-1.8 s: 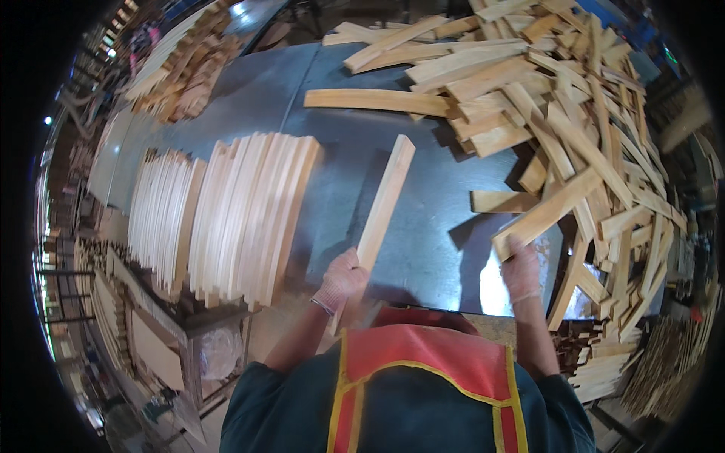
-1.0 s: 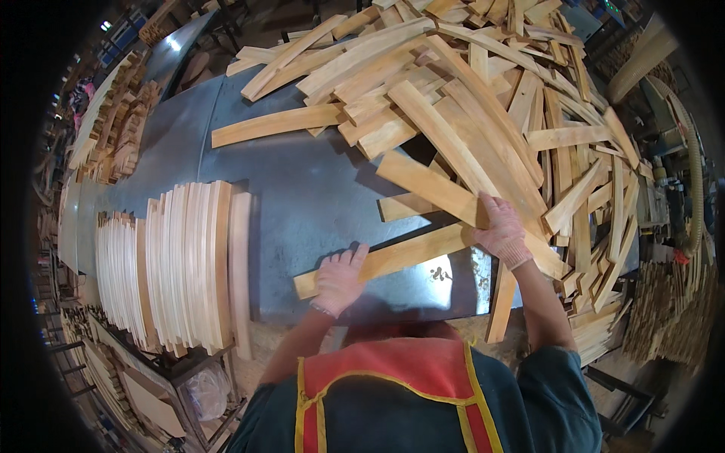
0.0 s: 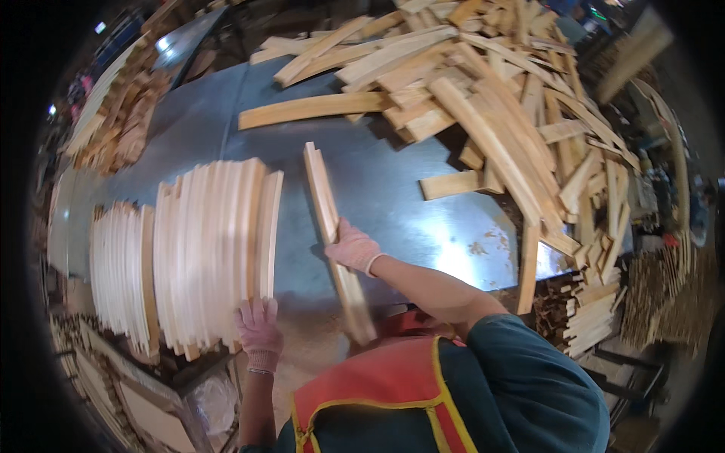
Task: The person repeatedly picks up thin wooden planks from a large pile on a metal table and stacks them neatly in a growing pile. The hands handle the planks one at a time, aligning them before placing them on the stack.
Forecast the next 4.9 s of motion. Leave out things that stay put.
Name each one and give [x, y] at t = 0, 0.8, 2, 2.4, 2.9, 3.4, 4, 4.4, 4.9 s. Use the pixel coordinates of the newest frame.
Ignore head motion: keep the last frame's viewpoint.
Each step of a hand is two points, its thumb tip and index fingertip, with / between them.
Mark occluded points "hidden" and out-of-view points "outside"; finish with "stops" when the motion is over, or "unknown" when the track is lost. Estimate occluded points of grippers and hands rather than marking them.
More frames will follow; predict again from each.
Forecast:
curved wooden plank: [489, 145] [489, 145] [366, 225] [330, 236] [305, 250] [187, 255] [190, 262] stops
curved wooden plank: hidden [514, 103] [513, 160] [502, 164] [464, 182] [331, 239] [328, 240] [271, 254] hidden
curved wooden plank: hidden hidden hidden hidden hidden hidden hidden [494, 173] [511, 162]
curved wooden plank: hidden hidden [462, 151] [476, 171] stops
left hand: [276, 322]/[267, 298] [267, 304]/[246, 277] [323, 280]/[313, 272] [324, 288]/[311, 283] [316, 296]/[315, 293] [203, 302]/[189, 292] [293, 308]/[284, 280] [200, 301]/[196, 283] [279, 305]/[264, 278]
right hand: [328, 248]/[341, 224] [524, 148]/[529, 142] [487, 206]/[497, 184] [543, 219]/[558, 210] [462, 261]/[476, 231] [338, 282]/[343, 250] [341, 287]/[341, 257] [279, 310]/[285, 289] [506, 204]/[524, 181]

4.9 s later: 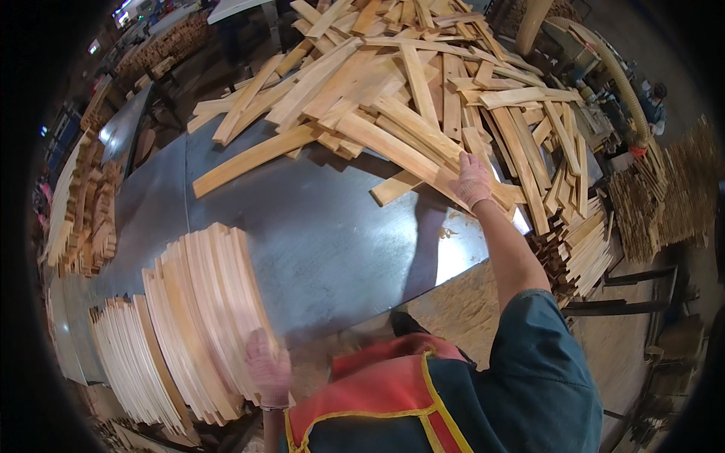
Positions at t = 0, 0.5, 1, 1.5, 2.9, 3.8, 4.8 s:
curved wooden plank: [436, 142] [404, 184] [267, 289] [203, 331] [203, 343] [203, 343] hidden
curved wooden plank: [406, 156] [406, 156] [336, 255] [254, 315] hidden hidden hidden
curved wooden plank: hidden [492, 192] [492, 192] [492, 192] [312, 246] [264, 295] hidden
curved wooden plank: hidden hidden hidden hidden [464, 176] [308, 273] [279, 271]
left hand: [282, 351]/[259, 331] [373, 302]/[349, 273] [281, 313]/[259, 297] [223, 336]/[221, 325] [316, 344]/[279, 324] [290, 339]/[261, 324] [334, 345]/[328, 342]
right hand: [452, 181]/[461, 153] [416, 248]/[415, 210] [360, 289]/[350, 261] [316, 328]/[301, 289] [331, 260]/[326, 230] [313, 281]/[308, 273] [426, 128]/[410, 109]

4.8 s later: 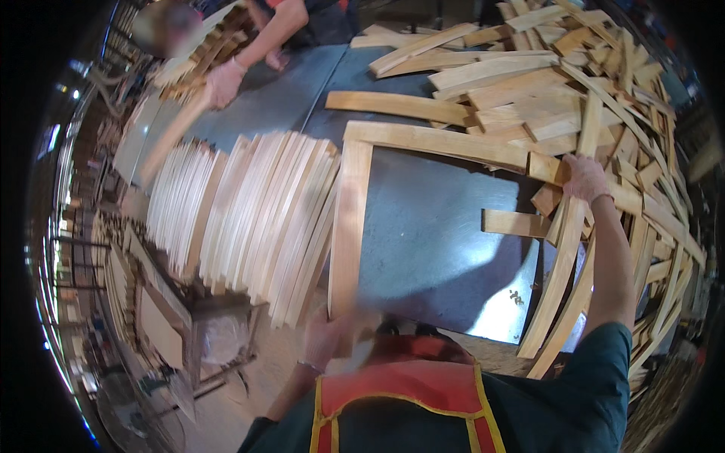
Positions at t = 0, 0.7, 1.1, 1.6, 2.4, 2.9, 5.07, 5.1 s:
curved wooden plank: [349, 226] [294, 219] [327, 209] [513, 366] [611, 383] hidden hidden hidden
curved wooden plank: [439, 142] [340, 148] [495, 9] hidden hidden hidden hidden hidden
left hand: [350, 314]/[348, 307] [310, 296]/[314, 282] [317, 288]/[319, 281] [449, 304]/[476, 286] [537, 271]/[524, 236] [545, 283]/[542, 263] [314, 229]/[297, 217] [311, 228]/[293, 215]
right hand: [571, 188]/[568, 159] [465, 168]/[465, 146] [528, 126]/[562, 113] [500, 379]/[517, 358] [613, 376]/[607, 380] [560, 387]/[567, 380] [317, 215]/[340, 209] [313, 214]/[338, 207]

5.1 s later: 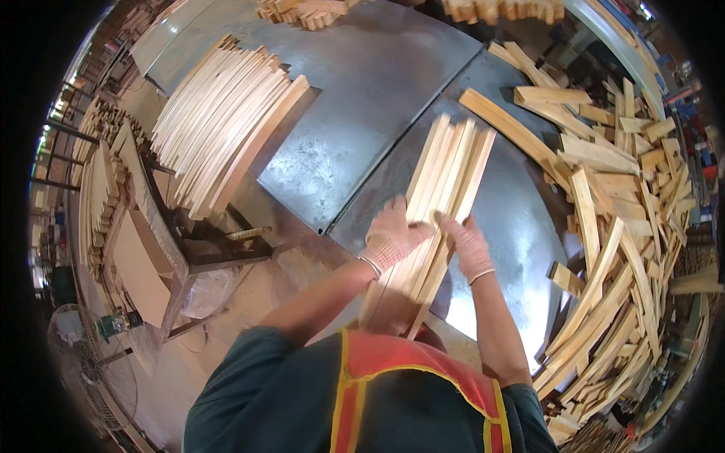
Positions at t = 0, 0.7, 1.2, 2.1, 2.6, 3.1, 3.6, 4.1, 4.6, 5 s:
bundle of wooden planks: [431, 224] [422, 217] [410, 207] [339, 150] stops
curved wooden plank: [515, 134] [515, 134] [515, 134] [515, 134] [469, 163] [353, 167] hidden hidden hidden hidden
curved wooden plank: hidden hidden hidden [330, 126] [263, 126] [266, 129] [266, 129] [266, 129] hidden hidden
curved wooden plank: hidden hidden hidden hidden hidden [457, 122] [415, 166] [343, 172] hidden hidden
curved wooden plank: hidden hidden hidden hidden hidden [569, 166] [569, 166] [580, 175] [390, 167] hidden
left hand: [432, 229]/[399, 200] [379, 231]/[388, 201] [395, 211]/[384, 199] [323, 177]/[323, 142] [265, 171]/[260, 141] [315, 184]/[298, 152] [316, 198]/[302, 161] [317, 174]/[301, 150] [344, 180]/[339, 152] [340, 187]/[349, 154]
right hand: [440, 216]/[450, 213] [431, 255]/[446, 227] [414, 211]/[423, 211] [339, 169]/[350, 154] [464, 172]/[481, 151] [366, 163]/[378, 161] [404, 190]/[413, 188] [536, 168]/[537, 177] [334, 221]/[340, 213] [558, 299]/[571, 302]

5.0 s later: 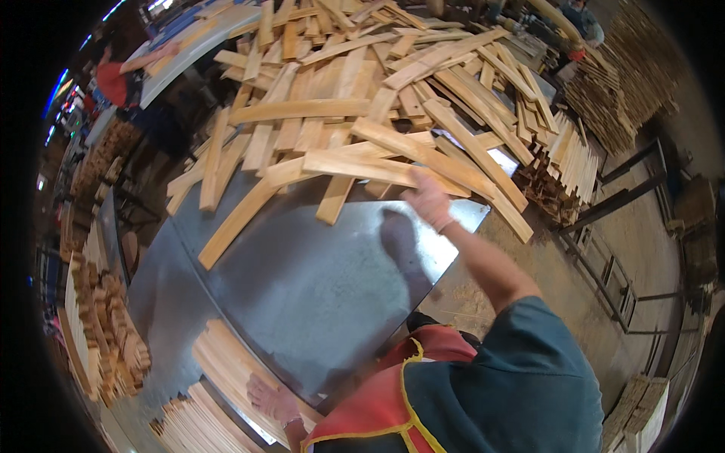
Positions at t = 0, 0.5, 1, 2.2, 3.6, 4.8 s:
curved wooden plank: [385, 172] [385, 172] [347, 227] hidden hidden hidden
curved wooden plank: [428, 155] [445, 136] [460, 158] hidden hidden hidden
curved wooden plank: hidden hidden hidden [354, 220] [296, 335] hidden
curved wooden plank: hidden hidden hidden [355, 221] [310, 314] hidden
left hand: [277, 388]/[250, 376] [350, 233]/[342, 190] [318, 254]/[306, 223] [316, 374]/[284, 362] [348, 391]/[317, 383] [288, 376]/[270, 375]
right hand: [402, 192]/[411, 172] [488, 170]/[490, 149] [486, 204]/[476, 195] [378, 220]/[359, 198] [317, 344]/[324, 335] [313, 337]/[317, 318]

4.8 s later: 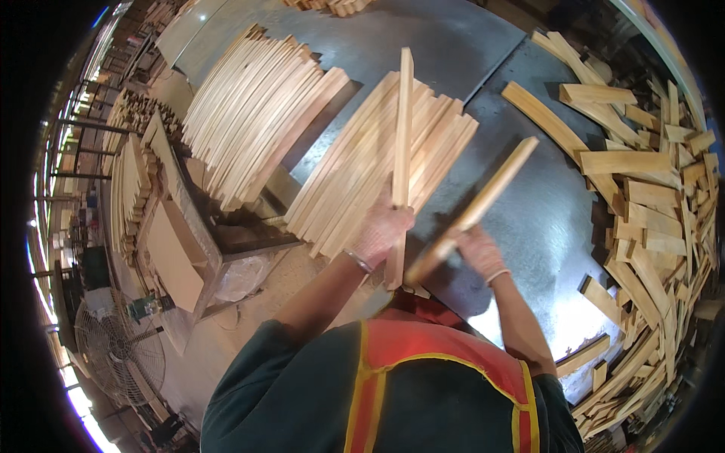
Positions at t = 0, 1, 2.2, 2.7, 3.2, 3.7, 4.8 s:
curved wooden plank: [402, 168] [289, 133] [283, 143] stops
curved wooden plank: [473, 212] [424, 200] hidden hidden hidden hidden hidden
curved wooden plank: hidden hidden [619, 286] [502, 257] [435, 191] [427, 205] [427, 205]
curved wooden plank: hidden hidden hidden [646, 299] [633, 287] [682, 265] [551, 277]
left hand: [412, 216]/[398, 184] [272, 166]/[270, 142] [399, 231]/[402, 195] [460, 292]/[467, 283] [423, 260]/[430, 223] [472, 285]/[482, 256] [441, 298]/[446, 281]
right hand: [451, 232]/[464, 227] [536, 293]/[558, 288] [605, 277]/[614, 256] [507, 304]/[525, 274] [594, 260]/[592, 265] [589, 274]/[591, 253] [588, 290]/[598, 278]

